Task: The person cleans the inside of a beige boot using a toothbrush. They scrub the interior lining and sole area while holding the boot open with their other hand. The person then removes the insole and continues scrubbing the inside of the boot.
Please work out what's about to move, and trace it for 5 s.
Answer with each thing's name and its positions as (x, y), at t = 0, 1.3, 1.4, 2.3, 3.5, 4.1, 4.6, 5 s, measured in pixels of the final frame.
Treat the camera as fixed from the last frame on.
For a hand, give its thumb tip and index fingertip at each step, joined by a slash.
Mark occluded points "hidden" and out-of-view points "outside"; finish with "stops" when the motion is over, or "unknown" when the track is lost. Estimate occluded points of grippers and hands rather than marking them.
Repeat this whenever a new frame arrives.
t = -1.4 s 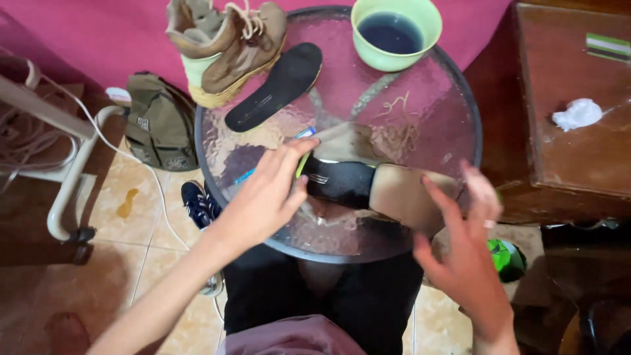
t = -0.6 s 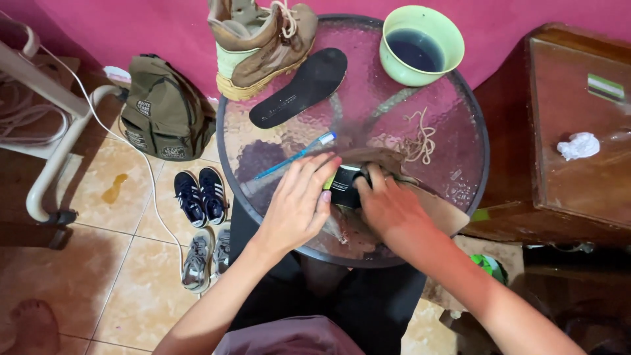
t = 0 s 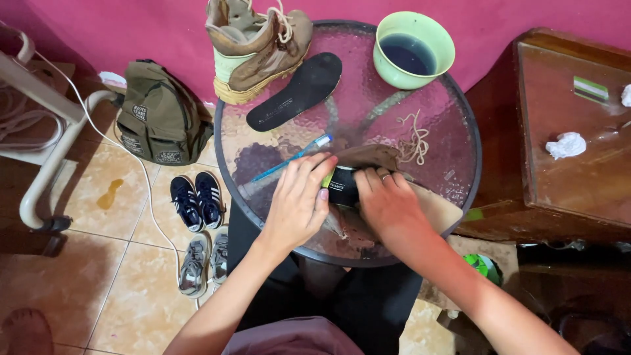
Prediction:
unlaced beige boot: (373, 187) (373, 190) (373, 190) (374, 192) (384, 168) (372, 181) stops
left hand: (323, 188)/(335, 157) (320, 195)/(336, 163) (321, 197)/(336, 164) (326, 194)/(332, 177) (350, 184)/(359, 173) (340, 233)/(344, 218) (340, 230)/(346, 216) (339, 226)/(347, 213)
right hand: (365, 194)/(361, 182) (338, 202)/(337, 173) (336, 201)/(336, 169) (330, 208)/(331, 181) (380, 167)/(386, 167) (351, 171)/(359, 180) (345, 166)/(359, 175) (366, 186)/(365, 167)

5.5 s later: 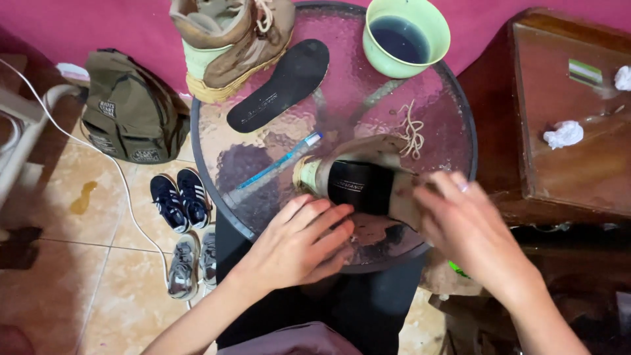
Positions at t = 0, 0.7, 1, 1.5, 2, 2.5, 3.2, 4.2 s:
unlaced beige boot: (363, 185) (359, 165) (366, 169) (388, 190) (368, 201) (375, 198) (368, 206) (360, 197)
left hand: (351, 248)/(349, 226) (348, 227)/(356, 227) (354, 241)/(357, 239) (333, 237)/(365, 252) (334, 197)/(388, 176) (338, 190)/(389, 168) (331, 193)/(375, 179) (322, 211)/(343, 183)
right hand: (426, 221)/(423, 218) (387, 205)/(408, 201) (387, 210)/(405, 205) (420, 218)/(418, 218) (400, 211)/(396, 215) (423, 204)/(404, 199) (373, 208)/(376, 199) (341, 204)/(327, 193)

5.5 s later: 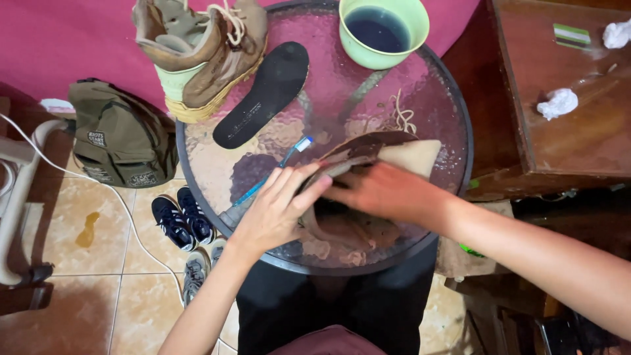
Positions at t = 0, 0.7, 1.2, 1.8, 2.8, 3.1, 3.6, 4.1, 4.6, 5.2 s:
unlaced beige boot: (353, 185) (349, 182) (350, 185) (352, 177) (358, 185) (353, 170) (362, 181) (358, 173) stops
left hand: (323, 241)/(331, 178) (316, 236)/(324, 173) (319, 233)/(328, 177) (321, 238)/(317, 163) (333, 224)/(333, 183) (347, 210)/(330, 194) (363, 181)/(362, 178) (343, 177)/(342, 174) (355, 165)/(365, 167) (369, 162)/(368, 168)
right hand: (352, 192)/(321, 185) (354, 195)/(347, 197) (363, 196)/(362, 207) (348, 186)/(346, 195) (349, 194)/(349, 181) (352, 187)/(360, 173) (388, 193)/(390, 174) (394, 197)/(407, 181) (402, 199)/(407, 183) (402, 200)/(406, 185)

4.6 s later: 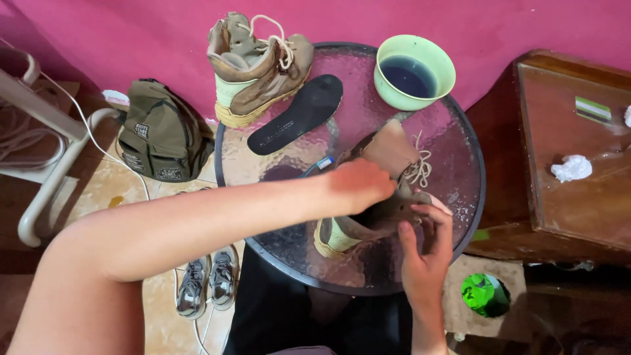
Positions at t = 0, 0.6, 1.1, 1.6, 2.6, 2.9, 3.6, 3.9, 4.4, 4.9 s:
unlaced beige boot: (373, 195) (369, 194) (369, 194) (367, 195) (366, 193) (362, 193) (358, 191) (344, 180) (333, 218) (323, 232)
left hand: (369, 189)/(378, 193) (383, 190)/(381, 196) (379, 182)/(380, 191) (374, 182)/(375, 188) (374, 177)/(379, 180) (370, 188)/(367, 191) (371, 188)/(359, 193) (347, 188)/(337, 195) (328, 217)/(328, 213) (309, 226)/(315, 213)
right hand: (407, 222)/(414, 209) (408, 223)/(413, 211) (407, 222)/(413, 212) (406, 223)/(411, 213) (405, 222)/(411, 211) (407, 224)/(412, 211) (426, 170)/(424, 157) (396, 173)/(414, 161) (392, 246)/(406, 236) (390, 260)/(396, 243)

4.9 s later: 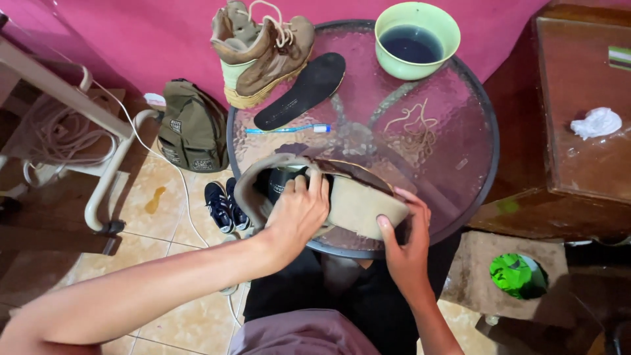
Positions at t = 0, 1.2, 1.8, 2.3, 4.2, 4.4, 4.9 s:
unlaced beige boot: (320, 195) (317, 182) (307, 195) (306, 190) (304, 175) (321, 171) (338, 161)
left hand: (309, 191)/(315, 180) (324, 182)/(311, 178) (320, 189)/(319, 202) (323, 194)/(299, 217) (317, 178)/(328, 176) (338, 172)/(337, 177) (365, 178)/(356, 175)
right hand: (383, 218)/(391, 203) (377, 217)/(387, 195) (373, 227)/(383, 222) (372, 228)/(379, 225) (364, 227)/(374, 217) (374, 205)/(387, 187) (373, 168)/(373, 154)

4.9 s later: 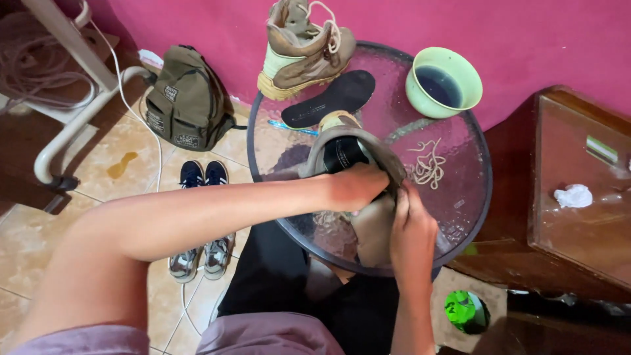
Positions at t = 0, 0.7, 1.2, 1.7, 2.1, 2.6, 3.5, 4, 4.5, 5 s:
unlaced beige boot: (360, 179) (371, 184) (371, 182) (374, 181) (370, 181) (368, 185) (368, 196) (374, 194) stops
left hand: (376, 201)/(369, 196) (345, 261)/(369, 222) (345, 241)/(364, 225) (340, 242)/(361, 224) (348, 240)/(364, 225) (352, 250)/(365, 224) (348, 252)/(367, 231) (354, 254)/(375, 233) stops
right hand: (402, 195)/(401, 182) (388, 192)/(399, 180) (380, 194)/(377, 180) (374, 194)/(378, 177) (362, 187)/(378, 175) (365, 187)/(376, 174) (362, 192)/(366, 192) (387, 188)/(394, 170) (363, 173)/(363, 166) (360, 165)/(358, 166)

